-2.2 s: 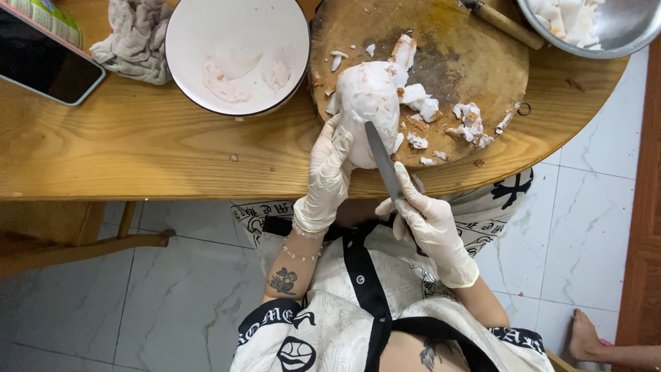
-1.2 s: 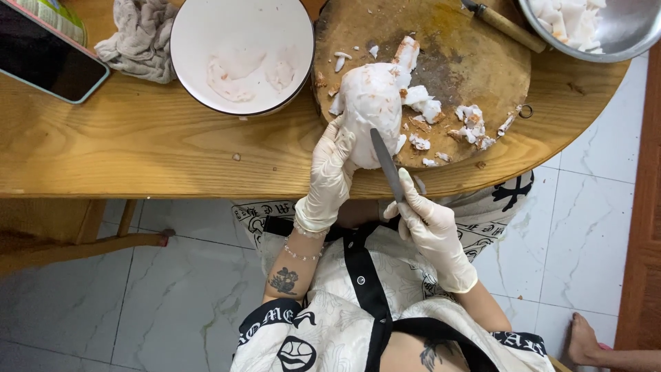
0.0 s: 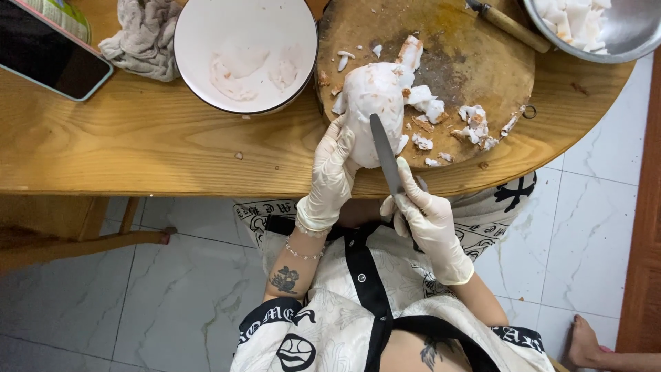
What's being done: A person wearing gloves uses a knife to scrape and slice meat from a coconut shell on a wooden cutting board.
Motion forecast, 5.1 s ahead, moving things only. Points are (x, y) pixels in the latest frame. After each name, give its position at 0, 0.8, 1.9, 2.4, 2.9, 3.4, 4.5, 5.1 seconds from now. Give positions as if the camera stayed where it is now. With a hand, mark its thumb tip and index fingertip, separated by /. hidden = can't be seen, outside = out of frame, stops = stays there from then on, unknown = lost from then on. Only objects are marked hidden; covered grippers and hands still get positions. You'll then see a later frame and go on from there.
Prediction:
large white piece of coconut meat: (373, 112) (372, 111) (372, 111) (371, 110) (369, 113) (361, 117) stops
black-handled kitchen knife: (393, 180) (390, 181) (391, 176) (396, 180) (437, 174) (458, 164) stops
left hand: (346, 130)/(351, 112) (345, 129)/(351, 112) (344, 129)/(352, 114) (342, 128)/(349, 112) (340, 128)/(346, 108) (334, 136)/(337, 110) (341, 136)/(341, 111) (339, 137)/(337, 104)
right hand: (398, 197)/(400, 166) (397, 202)/(398, 166) (392, 198)/(397, 166) (393, 201)/(397, 172) (426, 198)/(435, 168) (445, 191)/(457, 159) stops

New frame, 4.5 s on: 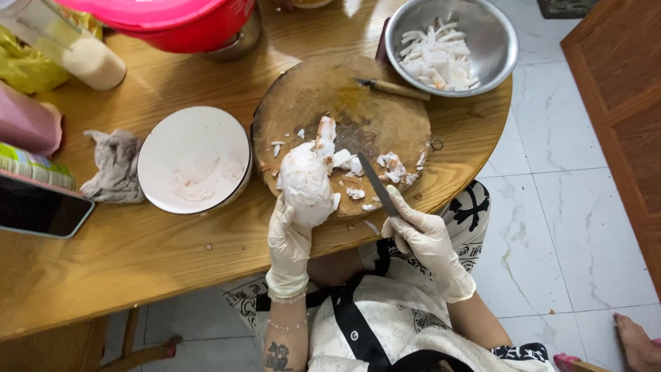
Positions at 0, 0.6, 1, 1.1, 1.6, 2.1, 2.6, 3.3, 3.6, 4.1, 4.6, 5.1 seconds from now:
black-handled kitchen knife: (385, 199) (379, 201) (339, 239) (339, 241) (346, 229) (362, 216) (364, 215) (377, 129) (369, 116) (364, 125) (364, 125) (371, 118)
left hand: (290, 206)/(286, 185) (288, 207)/(281, 181) (294, 208)/(284, 180) (293, 208)/(284, 182) (291, 208)/(285, 181) (290, 205)/(284, 181) (291, 205)/(285, 181) (288, 206)/(282, 182) (287, 206)/(280, 182) (286, 203)/(278, 180) (290, 202)/(282, 180) (302, 214)/(290, 184)
right hand: (393, 221)/(391, 193) (388, 226)/(384, 196) (352, 260)/(343, 235) (353, 261)/(343, 236) (361, 252)/(353, 227) (370, 241)/(366, 215) (368, 238)/(365, 213) (390, 147)/(374, 125) (373, 125)/(363, 98) (422, 268)/(360, 234) (385, 180)/(366, 138) (395, 146)/(393, 116)

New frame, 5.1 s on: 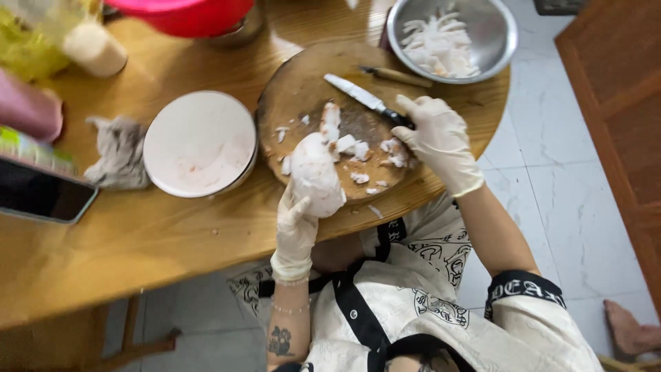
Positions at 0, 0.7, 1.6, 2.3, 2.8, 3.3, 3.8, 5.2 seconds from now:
large white piece of coconut meat: (316, 175) (307, 176) (303, 178) stops
black-handled kitchen knife: (376, 104) (410, 89) (506, 173) (357, 201) (336, 216) (336, 216) (326, 213) (326, 205)
left hand: (308, 198)/(295, 170) (304, 203)/(280, 166) (293, 201)/(277, 168) stops
right hand: (399, 132)/(397, 103) (411, 132)/(401, 114) (499, 195)/(478, 170) (374, 224)/(363, 196) (353, 237)/(342, 211) (355, 237)/(343, 213) (344, 233)/(334, 210) (343, 230)/(335, 204)

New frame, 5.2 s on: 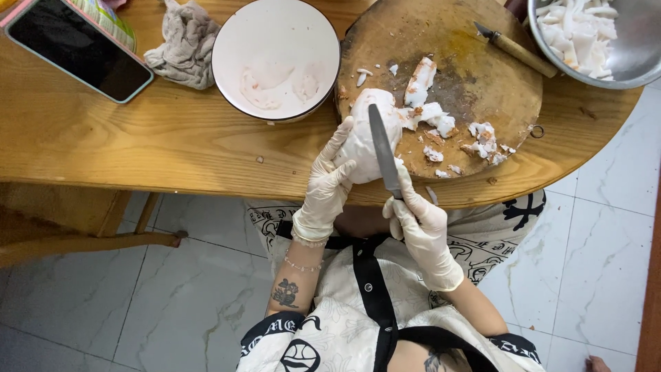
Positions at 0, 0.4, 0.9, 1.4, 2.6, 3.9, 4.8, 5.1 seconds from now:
black-handled kitchen knife: (389, 174) (384, 186) (377, 182) (372, 186) (359, 203) (559, 171) (544, 202) (500, 200)
left hand: (356, 159)/(343, 120) (357, 173)/(342, 122) (356, 171)/(342, 120) (356, 170)/(342, 120) (309, 138)/(343, 117) (310, 144)/(339, 116) (322, 142)/(337, 117) (344, 146)/(336, 117)
right hand: (396, 205)/(399, 176) (392, 212)/(395, 186) (385, 208)/(387, 183) (382, 212)/(382, 185) (374, 226)/(370, 196) (558, 193)/(563, 165) (555, 216)/(534, 218) (499, 227)/(491, 207)

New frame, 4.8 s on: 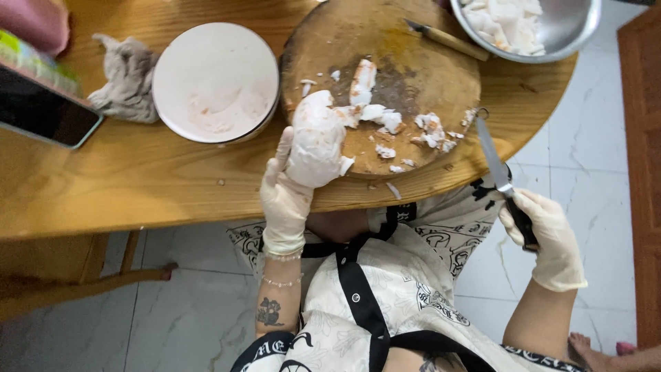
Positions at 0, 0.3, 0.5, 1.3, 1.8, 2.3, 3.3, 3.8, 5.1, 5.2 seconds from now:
large white piece of coconut meat: (315, 139) (319, 137) (322, 137) (341, 148) (345, 156) (346, 163) (347, 165) (346, 165) (340, 161) (340, 162)
black-handled kitchen knife: (502, 180) (460, 185) (397, 183) (382, 173) (387, 176) (394, 185) (385, 167) (390, 159) (440, 163) (431, 165)
left hand: (275, 158)/(288, 131) (300, 158)/(288, 131) (306, 159)/(288, 132) (336, 172)/(315, 139) (349, 186)/(325, 149) (351, 197)/(328, 156) (349, 198)/(330, 159) (347, 198)/(329, 160) (343, 193)/(321, 153) (343, 194)/(320, 154)
right hand: (513, 192)/(496, 197) (464, 211)/(454, 193) (417, 217)/(409, 182) (392, 199)/(390, 180) (400, 203)/(397, 184) (414, 212)/(408, 194) (406, 197)/(399, 174) (407, 189)/(402, 164) (443, 176)/(429, 188) (435, 176)/(427, 190)

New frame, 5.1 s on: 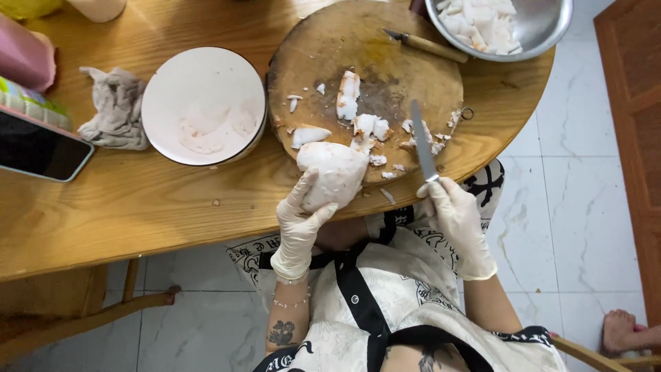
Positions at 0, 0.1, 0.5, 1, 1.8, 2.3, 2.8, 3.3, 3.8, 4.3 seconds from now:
large white piece of coconut meat: (332, 174) (332, 175) (330, 176) (329, 176) (325, 141) (327, 112) (349, 139) (359, 135) (345, 139) (345, 139)
black-handled kitchen knife: (429, 168) (420, 171) (433, 193) (461, 219) (430, 197) (413, 186) (426, 181) (431, 172) (433, 109) (390, 94)
left hand: (337, 206)/(311, 169) (336, 206)/(310, 170) (335, 207)/(308, 171) (334, 207)/(307, 171) (315, 147)/(297, 125) (319, 135)/(299, 105) (345, 168)/(356, 168) (350, 161)/(353, 149) (144, 268)/(151, 266) (142, 302)/(152, 298)
right hand: (433, 181)/(420, 194) (425, 182)/(418, 196) (439, 207)/(438, 213) (466, 233)/(462, 242) (429, 213)/(423, 208) (414, 208)/(398, 189) (423, 205)/(411, 184) (426, 202)/(415, 177) (439, 130)/(431, 97) (409, 78)/(407, 56)

